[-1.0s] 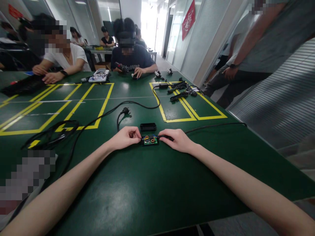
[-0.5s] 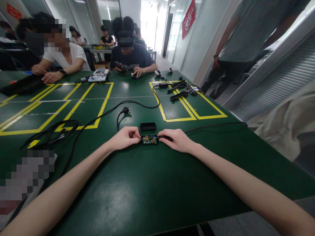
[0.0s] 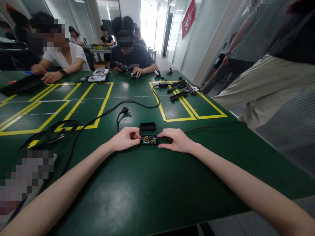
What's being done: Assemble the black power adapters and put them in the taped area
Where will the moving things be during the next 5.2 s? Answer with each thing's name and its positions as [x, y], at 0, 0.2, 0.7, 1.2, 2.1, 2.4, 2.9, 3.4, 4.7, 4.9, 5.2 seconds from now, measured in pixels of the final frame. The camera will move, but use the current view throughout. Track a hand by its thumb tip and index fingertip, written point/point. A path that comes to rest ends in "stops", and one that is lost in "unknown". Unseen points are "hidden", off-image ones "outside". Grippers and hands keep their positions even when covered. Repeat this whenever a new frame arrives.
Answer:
black adapter top cover: [148, 127] [148, 127] [148, 127] [148, 129] [149, 129] [148, 129] [148, 130] [149, 135] [151, 137] stops
left hand: [140, 143]/[136, 143] [138, 141]/[135, 143] [138, 135]/[137, 137] [145, 143]/[144, 133] [144, 143]/[142, 134] [144, 143]/[138, 135] [143, 142]/[140, 129] [143, 143]/[143, 128] [148, 143]/[147, 138] [148, 144]/[147, 139] [149, 145]/[147, 139]
right hand: [156, 148]/[156, 141] [156, 143]/[156, 140] [157, 137]/[153, 135] [157, 136]/[150, 133] [158, 136]/[150, 131] [158, 137]/[150, 132] [158, 138]/[150, 132] [160, 137]/[160, 138] [155, 142]/[149, 137] [153, 143]/[151, 138] [152, 144]/[151, 139]

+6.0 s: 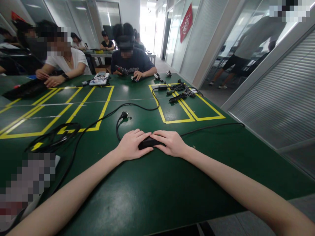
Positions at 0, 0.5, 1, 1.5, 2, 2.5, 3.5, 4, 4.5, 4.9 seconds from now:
adapter circuit board with power cords: hidden hidden hidden hidden hidden hidden hidden [206, 114] [208, 114] [173, 122]
black adapter top cover: [150, 140] [154, 139] [151, 138] [158, 128] [205, 102] [224, 100] [207, 110] [199, 116] [199, 117] [161, 119]
black adapter bottom shell: [150, 144] [154, 143] [151, 142] [158, 132] [204, 106] [223, 103] [206, 114] [207, 116] [208, 116] [173, 125]
left hand: [151, 146]/[150, 138] [151, 146]/[146, 143] [150, 146]/[145, 142] [149, 144]/[152, 132] [149, 146]/[152, 145] stops
right hand: [153, 146]/[147, 140] [154, 146]/[149, 135] [154, 146]/[149, 137] [161, 136]/[155, 126] [199, 107]/[203, 101] [217, 104]/[222, 99] [206, 111]/[204, 113] [199, 115]/[210, 105] [202, 118]/[202, 117] [173, 127]/[172, 126]

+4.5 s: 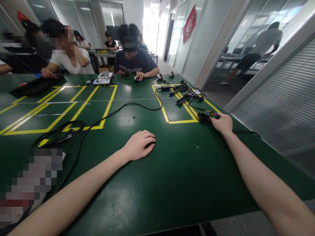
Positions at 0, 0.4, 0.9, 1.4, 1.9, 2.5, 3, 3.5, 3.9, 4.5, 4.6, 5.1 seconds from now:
adapter circuit board with power cords: [212, 115] [177, 122] [162, 149] [179, 121] [167, 131] [161, 140] [156, 139] [153, 139] stops
black adapter top cover: [203, 118] [164, 119] [140, 121] [142, 126] [153, 130] [150, 128] stops
black adapter bottom shell: [212, 117] [177, 125] [154, 143] [155, 144] [156, 147] [156, 150] [155, 157] [155, 157] [155, 157] [154, 147] stops
left hand: [153, 146]/[155, 146] [153, 145]/[154, 145] [146, 133]/[144, 127] [147, 134]/[141, 130] [148, 141]/[149, 136] [141, 138]/[147, 137] [139, 138]/[145, 137] [143, 140]/[140, 144] [144, 139]/[143, 132] [145, 138]/[147, 134] stops
right hand: [206, 119]/[206, 118] [176, 127]/[175, 126] [161, 153]/[155, 151] [172, 123]/[171, 127] [162, 135]/[162, 136] [157, 146]/[156, 143] [154, 145]/[154, 144] [153, 150]/[148, 132] [154, 160]/[147, 134] [153, 145]/[152, 130] [153, 145]/[152, 132] [153, 143]/[153, 136]

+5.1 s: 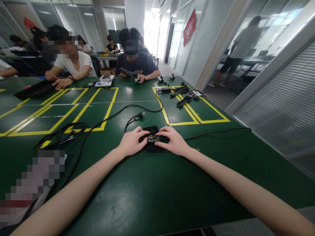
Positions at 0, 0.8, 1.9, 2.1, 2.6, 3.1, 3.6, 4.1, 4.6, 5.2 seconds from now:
left hand: [145, 139]/[148, 135] [144, 138]/[143, 140] [147, 141]/[147, 142] [146, 141]/[147, 143] [146, 141]/[145, 145] [149, 147]/[145, 145] [149, 146]/[144, 144] [151, 145]/[146, 136] [151, 146]/[149, 133] [151, 148]/[148, 134]
right hand: [153, 144]/[153, 138] [162, 137]/[160, 139] [163, 139]/[159, 140] [163, 140]/[159, 140] [163, 141]/[158, 140] [163, 142]/[160, 140] [162, 143]/[160, 140] [161, 141]/[160, 140] [161, 137]/[156, 129] [161, 138]/[157, 139]

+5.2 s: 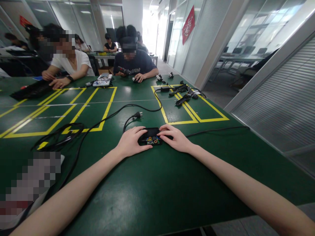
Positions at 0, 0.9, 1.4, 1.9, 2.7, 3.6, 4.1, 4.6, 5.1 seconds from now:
black adapter top cover: [151, 132] [153, 133] [153, 134] [153, 137] [155, 139] [155, 141] [155, 141] [155, 139] [158, 135]
black adapter bottom shell: [153, 144] [153, 145] [153, 145] [154, 145] [155, 144] [155, 145] [155, 144] [155, 143] [158, 139]
left hand: [150, 148]/[147, 134] [148, 148]/[148, 132] [147, 148]/[149, 132] [148, 148]/[149, 135] [149, 144]/[148, 140] [151, 148]/[150, 143] [153, 148]/[152, 139] [152, 145]/[152, 135] [149, 142]/[153, 129]
right hand: [159, 138]/[155, 139] [158, 136]/[155, 133] [159, 138]/[156, 134] [159, 141]/[155, 137] [159, 147]/[154, 140] [156, 148]/[152, 142] [155, 148]/[152, 141] [158, 143]/[152, 138] [159, 142]/[154, 136]

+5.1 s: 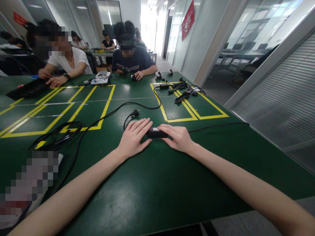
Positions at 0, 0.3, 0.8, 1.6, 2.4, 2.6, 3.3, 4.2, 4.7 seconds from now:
adapter circuit board with power cords: hidden hidden hidden hidden [211, 115] [211, 115] [207, 115] [157, 142] [159, 137]
black adapter top cover: [157, 132] [186, 106] [225, 97] [209, 112] [211, 111] [213, 111] [200, 116] [145, 143] [151, 142]
black adapter bottom shell: [157, 136] [186, 110] [224, 101] [209, 115] [210, 118] [210, 118] [207, 118] [155, 159] [157, 159]
left hand: [148, 140]/[152, 127] [145, 138]/[152, 126] [146, 139]/[151, 132] [147, 140]/[150, 139] [147, 141]/[149, 141] [147, 141]/[149, 142] [147, 141]/[149, 142] [150, 148]/[151, 140] [152, 168]/[144, 164]
right hand: [158, 140]/[153, 133] [183, 114]/[185, 106] [216, 104]/[225, 100] [209, 114]/[210, 114] [212, 115]/[216, 110] [207, 116]/[215, 107] [196, 119]/[199, 119] [153, 148]/[153, 144] [157, 143]/[155, 138]

